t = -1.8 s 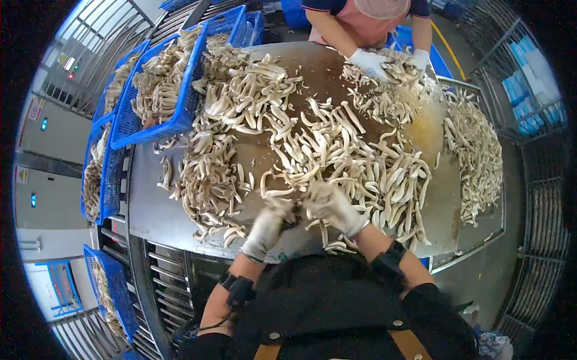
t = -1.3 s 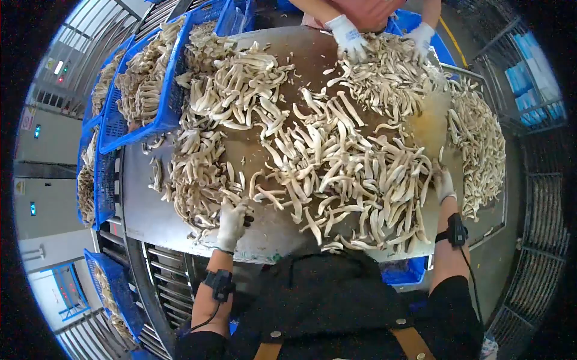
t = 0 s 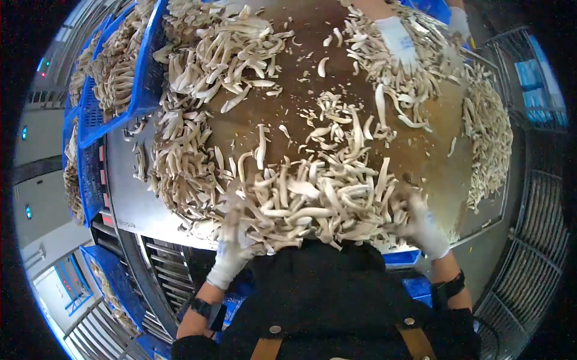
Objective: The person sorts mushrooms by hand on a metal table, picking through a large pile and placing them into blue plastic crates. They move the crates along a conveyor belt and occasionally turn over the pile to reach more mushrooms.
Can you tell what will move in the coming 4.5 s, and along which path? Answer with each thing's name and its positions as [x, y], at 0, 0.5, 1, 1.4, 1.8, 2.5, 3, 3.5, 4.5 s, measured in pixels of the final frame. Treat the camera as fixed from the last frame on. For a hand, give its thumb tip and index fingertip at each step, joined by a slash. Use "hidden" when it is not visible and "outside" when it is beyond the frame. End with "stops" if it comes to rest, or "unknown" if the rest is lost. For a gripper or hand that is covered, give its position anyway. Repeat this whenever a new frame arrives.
bunch of loose mushrooms: [320, 200] [328, 198] [491, 228] [507, 197] hidden hidden hidden hidden hidden
bunch of loose mushrooms: hidden hidden hidden [340, 197] [340, 197] [314, 175] [322, 199] [318, 230] [507, 209]
left hand: [264, 248]/[242, 214] [311, 223]/[311, 194] [477, 242]/[501, 201] [395, 238]/[393, 198] [310, 241]/[297, 213] [306, 152]/[289, 118] [281, 231]/[259, 204] [289, 265]/[272, 224] [504, 252]/[519, 205]
right hand: [387, 231]/[394, 189] [349, 221]/[343, 190] [474, 231]/[480, 207] [494, 213]/[504, 205] [371, 243]/[384, 212] [308, 145]/[310, 128] [370, 189]/[378, 154] [354, 258]/[359, 220] [504, 233]/[516, 220]

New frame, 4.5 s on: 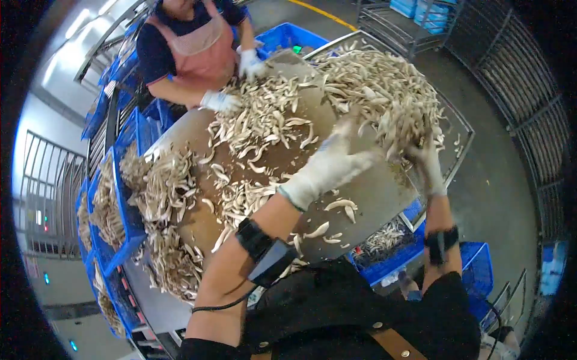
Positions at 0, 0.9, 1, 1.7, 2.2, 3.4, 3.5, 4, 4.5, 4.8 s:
handful of loose mushrooms: hidden [252, 243] [231, 245] [238, 236] [222, 221] [232, 218] [232, 218] [232, 218] hidden hidden
large mushroom cluster: hidden [177, 271] [177, 271] [177, 271] [175, 276] [190, 265] [185, 268] [174, 270] [174, 269] [169, 265]
left hand: [371, 163]/[348, 115] [257, 269]/[236, 252] [228, 256]/[218, 246] [226, 286]/[216, 280] [174, 290]/[157, 273] [184, 282]/[174, 268] [171, 282]/[170, 269] [169, 287]/[167, 275] [161, 290]/[154, 272] [166, 286]/[164, 270]
right hand: [407, 144]/[416, 121] [276, 251]/[261, 234] [247, 243]/[236, 221] [261, 262]/[259, 262] [218, 247]/[216, 243] [187, 270]/[186, 260] [185, 274]/[183, 264] [171, 283]/[169, 277] [166, 280]/[163, 272] [170, 273]/[169, 253]

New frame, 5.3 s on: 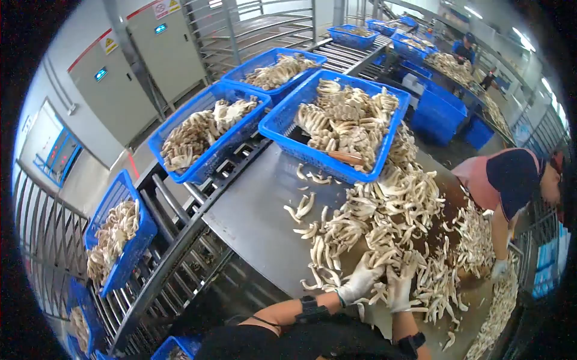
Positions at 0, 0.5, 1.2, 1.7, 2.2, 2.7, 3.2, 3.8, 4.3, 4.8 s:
large mushroom cluster: [386, 252] [384, 248] [387, 262] [385, 259] [413, 261] hidden hidden hidden hidden hidden
mushroom cluster: hidden hidden [325, 261] [325, 261] [325, 261] [356, 277] [395, 262] [400, 265] [399, 272] [403, 276]
left hand: [382, 267]/[380, 250] [378, 266]/[378, 252] [382, 276]/[387, 261] [383, 274]/[385, 274] [388, 272]/[385, 263] [366, 286]/[359, 272] [403, 269]/[403, 269] [406, 276]/[410, 268] [398, 268]/[403, 266] [403, 277]/[405, 275]
right hand: [392, 269]/[401, 259] [392, 272]/[413, 252] [393, 274]/[396, 260] [395, 278]/[400, 262] [413, 272]/[417, 260] [388, 307]/[383, 300] [396, 274]/[405, 264] [416, 275]/[419, 266] [423, 276]/[421, 268] [416, 277]/[415, 264]

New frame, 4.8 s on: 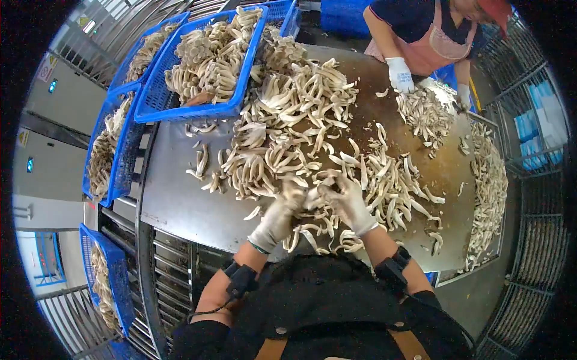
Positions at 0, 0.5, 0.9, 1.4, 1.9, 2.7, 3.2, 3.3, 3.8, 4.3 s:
mushroom cluster: hidden hidden [286, 159] [286, 159] [292, 153] [297, 185] [326, 210] [326, 209] [337, 201] [337, 207]
left hand: [303, 198]/[307, 194] [307, 215]/[317, 206] [309, 212]/[317, 210] [339, 215]/[339, 203] [304, 176]/[293, 154] [311, 205]/[305, 186] [321, 219]/[324, 215] [321, 216]/[325, 212] [324, 211]/[328, 203] [332, 213]/[336, 209]
right hand: [322, 192]/[321, 175] [317, 203]/[313, 189] [325, 202]/[320, 195] [408, 245]/[414, 232] [360, 263]/[366, 249] [333, 202]/[334, 189] [343, 209]/[342, 194] [340, 209]/[338, 195] [343, 205]/[340, 189] [338, 200]/[333, 188]

